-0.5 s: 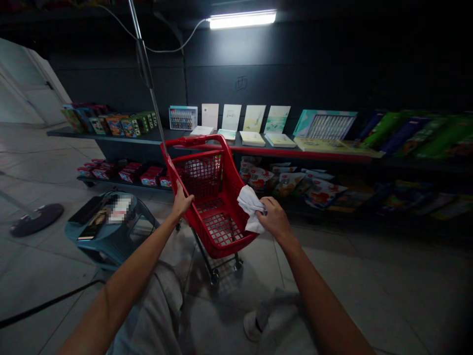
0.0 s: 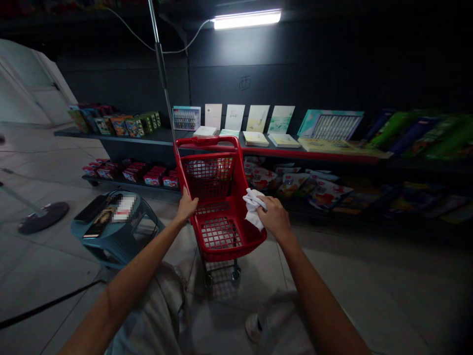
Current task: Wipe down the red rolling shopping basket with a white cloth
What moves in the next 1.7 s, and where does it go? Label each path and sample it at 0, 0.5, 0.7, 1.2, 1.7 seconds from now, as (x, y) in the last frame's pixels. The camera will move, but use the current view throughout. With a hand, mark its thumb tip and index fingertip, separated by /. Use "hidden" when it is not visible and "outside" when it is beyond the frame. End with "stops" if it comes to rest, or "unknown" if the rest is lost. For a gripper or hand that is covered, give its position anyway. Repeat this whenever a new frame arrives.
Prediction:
white cloth: (254, 207) (249, 218) stops
right hand: (260, 207)/(256, 198) (254, 213)/(252, 206) (254, 215)/(253, 209) (252, 216)/(246, 206) (253, 214)/(249, 209)

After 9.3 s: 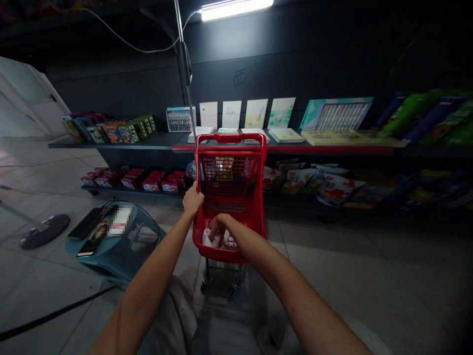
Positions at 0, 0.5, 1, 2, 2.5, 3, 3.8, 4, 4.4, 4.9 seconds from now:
red rolling shopping basket: (228, 199) (237, 202) (240, 204) (233, 203) (227, 200) (226, 199) (224, 198) stops
white cloth: (211, 238) (220, 240) (230, 242) (215, 239) (210, 241) (211, 240) (221, 239) (203, 235) (216, 237) (228, 237)
left hand: (200, 194)/(197, 181) (210, 195)/(205, 182) (213, 194)/(210, 183) (203, 196)/(201, 183) (199, 194)/(197, 184) unknown

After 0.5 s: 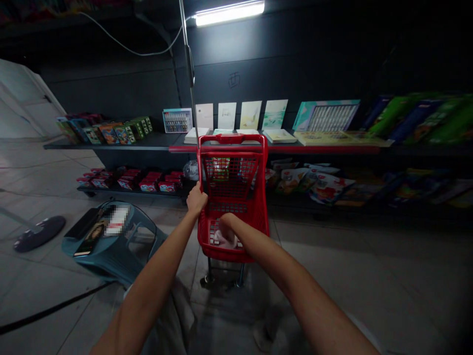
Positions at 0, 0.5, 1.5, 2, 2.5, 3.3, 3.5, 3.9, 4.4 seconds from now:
red rolling shopping basket: (232, 200) (235, 202) (228, 201) (222, 198) (221, 197) (219, 196) stops
white cloth: (216, 237) (225, 239) (211, 236) (206, 237) (207, 236) (217, 236) (199, 232) (212, 233) (223, 233)
left hand: (206, 194)/(201, 181) (208, 192)/(205, 182) (199, 195)/(197, 182) (195, 192)/(193, 183) unknown

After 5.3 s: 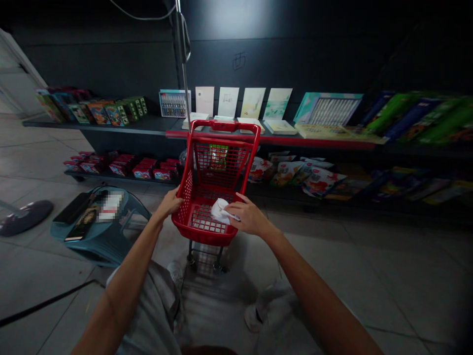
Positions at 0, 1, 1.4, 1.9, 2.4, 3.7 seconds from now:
red rolling shopping basket: (214, 185) (222, 189) (226, 190) (241, 190) (249, 187) (250, 185)
white cloth: (221, 211) (224, 223) (221, 216) (245, 197) (258, 182) (229, 191)
left hand: (182, 202)/(189, 187) (205, 228)/(197, 236) (197, 222)/(189, 230) (211, 233)/(211, 232) (211, 225)/(203, 226) (205, 217)/(205, 217)
right hand: (229, 217)/(224, 216) (225, 223)/(227, 223) (228, 217)/(225, 217) (253, 198)/(248, 195) (267, 193)/(259, 188) (228, 211)/(225, 200)

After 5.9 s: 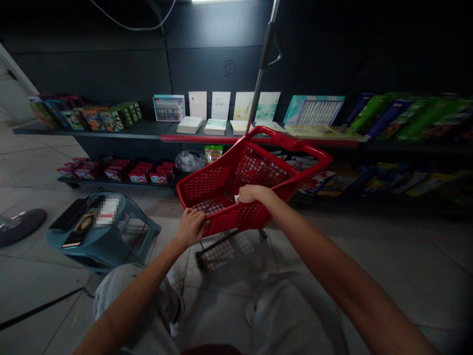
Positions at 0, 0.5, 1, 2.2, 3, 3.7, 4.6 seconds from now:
white cloth: (237, 198) (217, 206) hidden (271, 204) (215, 219) hidden (220, 206)
left hand: (208, 221)/(205, 224) (207, 221)/(203, 223) (200, 216)/(196, 219) (192, 210)/(195, 208) (196, 207)/(198, 207) stops
right hand: (238, 200)/(241, 200) (218, 208)/(222, 210) unknown

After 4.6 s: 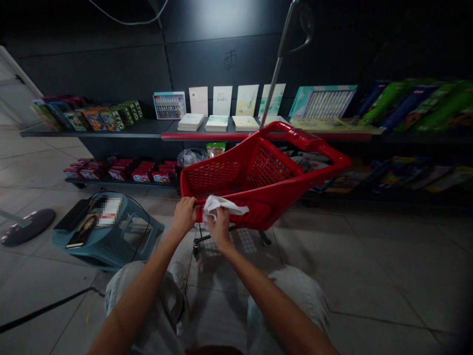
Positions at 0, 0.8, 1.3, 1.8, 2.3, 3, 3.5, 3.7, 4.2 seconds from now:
white cloth: (222, 206) hidden hidden (284, 197) (234, 184) (274, 175) (248, 184) (257, 181) (302, 172)
left hand: (197, 206)/(198, 207) (197, 208)/(197, 207) (196, 207)/(195, 207) (196, 207)/(196, 207) (196, 208)/(195, 207) (193, 206)/(194, 203) (211, 203)/(209, 196) (208, 203)/(207, 197) (198, 194)/(200, 196)

